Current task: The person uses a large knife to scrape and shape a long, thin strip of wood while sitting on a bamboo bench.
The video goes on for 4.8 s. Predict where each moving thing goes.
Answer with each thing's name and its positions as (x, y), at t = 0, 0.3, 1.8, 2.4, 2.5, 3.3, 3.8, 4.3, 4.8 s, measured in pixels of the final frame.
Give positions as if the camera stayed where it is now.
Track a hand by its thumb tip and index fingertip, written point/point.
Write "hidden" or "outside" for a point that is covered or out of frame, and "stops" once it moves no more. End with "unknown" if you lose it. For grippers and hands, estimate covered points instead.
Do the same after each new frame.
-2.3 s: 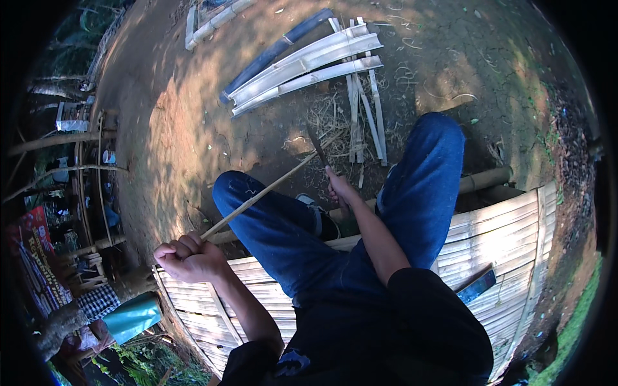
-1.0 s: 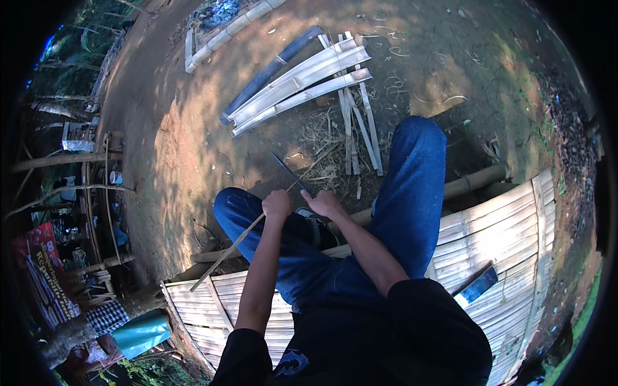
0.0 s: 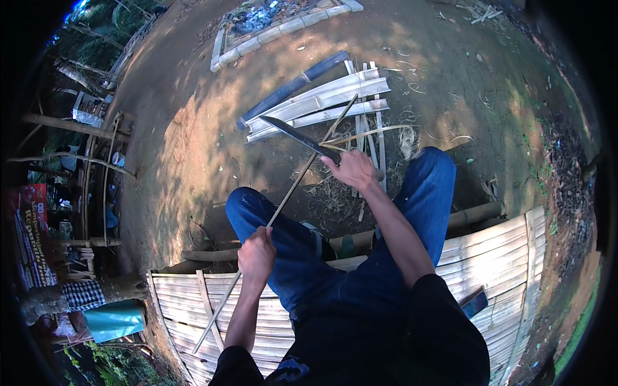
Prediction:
large dark-bladed knife: (307, 142) (292, 168) (265, 208) (260, 215) (259, 216) (320, 129) (282, 155) (267, 199) (354, 106)
long thin bamboo strip: (285, 201) (290, 186) (289, 185) (297, 187) (299, 185) (268, 183) (290, 183) (302, 177) (274, 193)
left hand: (268, 229)/(264, 237) (266, 228)/(262, 235) (276, 224)/(277, 230) (286, 225)/(286, 226) (286, 225)/(286, 226) (260, 233)/(263, 239) (279, 223)/(281, 229) (286, 222)/(286, 223) (261, 248)/(262, 249)
right hand: (323, 160)/(345, 167) (324, 174)/(343, 167) (300, 215)/(324, 208) (295, 226)/(319, 217) (296, 226)/(319, 216) (334, 153)/(354, 168) (315, 182)/(326, 182) (301, 213)/(322, 204) (361, 128)/(363, 153)

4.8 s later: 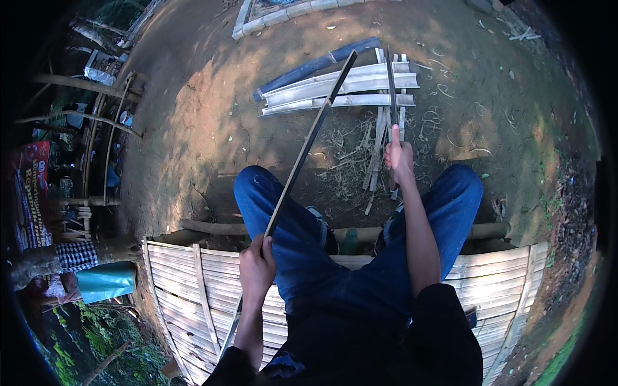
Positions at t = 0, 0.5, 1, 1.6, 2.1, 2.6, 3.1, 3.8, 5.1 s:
large dark-bladed knife: (393, 101) (285, 177) (289, 175) (294, 162) (293, 170) (294, 187) (302, 180) (288, 177) (272, 213)
long thin bamboo strip: (293, 179) (327, 178) (311, 167) (308, 168) (318, 169) (324, 172) (320, 173) (308, 177) (313, 177)
left hand: (270, 236)/(270, 236) (295, 223)/(298, 222) (292, 222)/(299, 221) (290, 222)/(298, 220) (294, 230)/(301, 227) (291, 232)/(298, 235) (280, 244)/(287, 247) (287, 222)/(294, 233) (293, 221)/(299, 224)
right hand: (396, 127)/(392, 152) (322, 199)/(335, 194) (322, 200)/(341, 192) (325, 189)/(344, 187) (330, 190)/(346, 183) (331, 193)/(351, 185) (338, 181)/(360, 176) (321, 205)/(336, 205) (309, 226)/(332, 216)

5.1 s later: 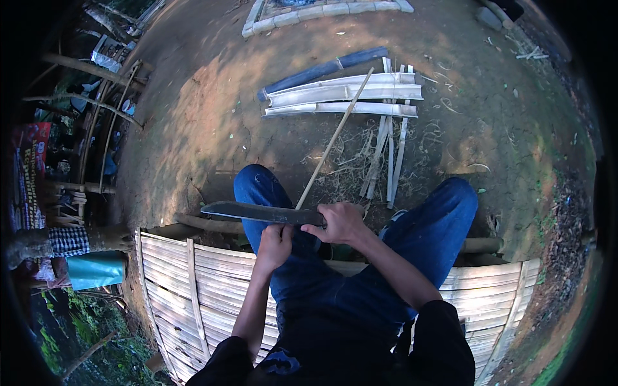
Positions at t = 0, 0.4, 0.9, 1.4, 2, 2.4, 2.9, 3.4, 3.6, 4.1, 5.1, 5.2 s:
large dark-bladed knife: (268, 214) (274, 200) (286, 184) (318, 142) (326, 140) (295, 178) (319, 150) (287, 188) (275, 203) (277, 204) (321, 141) (306, 159)
left hand: (289, 224)/(294, 227) (291, 222)/(296, 218) (287, 225)/(293, 226) (284, 237)/(290, 244) (282, 237)/(287, 245) (280, 236)/(285, 247) (277, 243)/(281, 255) (278, 237)/(284, 249) (286, 234)/(291, 246) (285, 225)/(290, 237) (281, 231)/(288, 243) (284, 231)/(290, 243)
right hand: (304, 229)/(327, 221) (311, 216)/(333, 209) (318, 204)/(337, 201) (332, 181)/(349, 188) (336, 175)/(350, 187) (326, 196)/(345, 197) (339, 177)/(354, 187) (321, 210)/(338, 204) (315, 218)/(332, 211) (315, 213)/(334, 204) (334, 181)/(346, 188) (330, 191)/(344, 194)

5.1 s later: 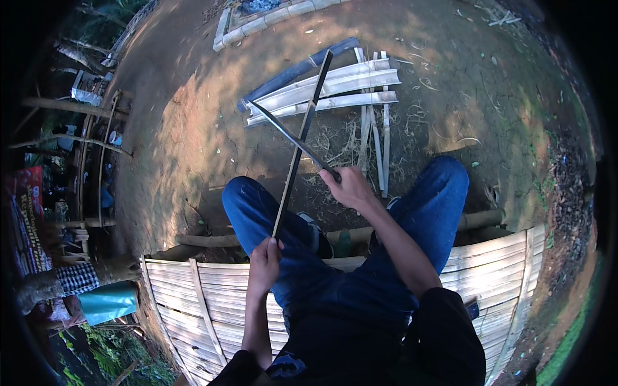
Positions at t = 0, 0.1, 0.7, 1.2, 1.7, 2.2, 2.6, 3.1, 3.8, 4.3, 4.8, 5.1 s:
large dark-bladed knife: (297, 143) (286, 163) (269, 193) (270, 185) (275, 178) (281, 169) (283, 165) (282, 165) (299, 149) (316, 131) (310, 138) (342, 109)
long thin bamboo strip: (291, 179) (294, 178) (293, 173) (282, 170) (298, 172) (300, 173) (300, 170) (296, 169) (304, 176) (317, 172) (322, 174) (324, 168)
left hand: (273, 238)/(281, 248) (275, 238)/(283, 248) (280, 230)/(279, 224) (275, 224)/(272, 216) (285, 231)/(283, 223) (285, 232)/(284, 225) (285, 231)/(281, 222) (283, 229)/(279, 220) (287, 238)/(285, 230) (292, 242)/(291, 231) (297, 243)/(295, 235) (297, 244)/(295, 236)
right hand: (317, 180)/(331, 185) (314, 191)/(330, 191) (302, 212)/(322, 203) (304, 206)/(323, 198) (308, 203)/(323, 195) (309, 199)/(321, 194) (309, 199)/(322, 194) (312, 193)/(329, 188) (324, 177)/(340, 174) (336, 165)/(350, 167) (338, 165)/(352, 165) (350, 147)/(358, 157)

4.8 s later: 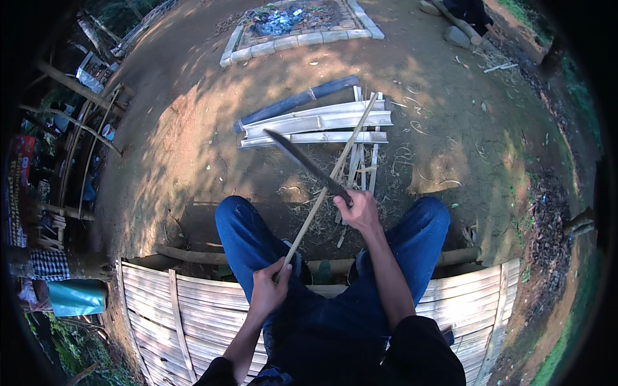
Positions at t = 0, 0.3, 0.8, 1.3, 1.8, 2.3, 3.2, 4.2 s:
large dark-bladed knife: (311, 168) (343, 145) (327, 154) (311, 188) (338, 152) (386, 143) (405, 158) (395, 173)
long thin bamboo strip: (319, 203) (321, 198) (316, 195) (317, 198) (320, 199) (316, 222) (298, 214) (298, 227)
left hand: (288, 265)/(286, 257) (288, 266)/(286, 258) (283, 266)/(283, 258) (277, 272)/(277, 265) (270, 284)/(272, 278) (240, 311)/(244, 304) (244, 289)/(247, 299) (225, 284)/(223, 295)
right hand: (334, 196)/(345, 198) (346, 181)/(351, 191) (344, 186)/(352, 192) (338, 196)/(350, 195) (355, 179)/(366, 182) (382, 162)/(382, 179) (393, 160)/(379, 169) (374, 169)/(380, 176)

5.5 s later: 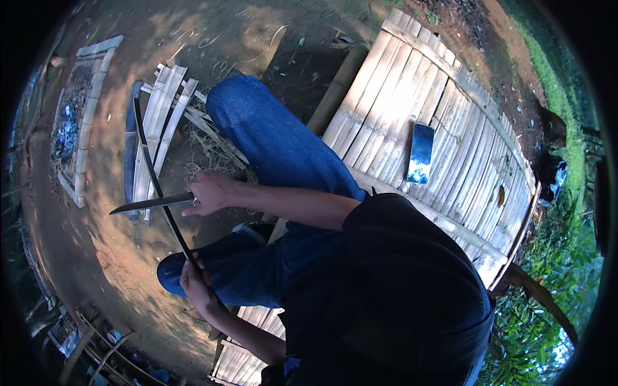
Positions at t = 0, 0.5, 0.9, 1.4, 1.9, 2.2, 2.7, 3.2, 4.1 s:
large dark-bladed knife: (159, 202) (177, 222) (177, 250) (169, 239) (179, 265) (180, 263) (184, 264) (185, 262) (184, 270)
long thin bamboo strip: (172, 222) (185, 215) (189, 210) (181, 220) (173, 223) (169, 214) (167, 214) (168, 214) (173, 206)
left hand: (187, 260)/(196, 254) (200, 249)/(209, 244) (201, 246)/(215, 249) (202, 265)/(215, 264) (203, 267)/(202, 261) (207, 260)/(205, 255) (208, 266)/(201, 261) (205, 270)/(202, 262) (211, 264)/(210, 257)
right hand: (189, 216)/(205, 196) (204, 230)/(227, 213) (202, 237)/(224, 219) (198, 227)/(217, 209) (207, 252)/(223, 226) (212, 251)/(224, 223) (207, 240)/(216, 209) (206, 233)/(216, 206) (205, 241)/(212, 215)

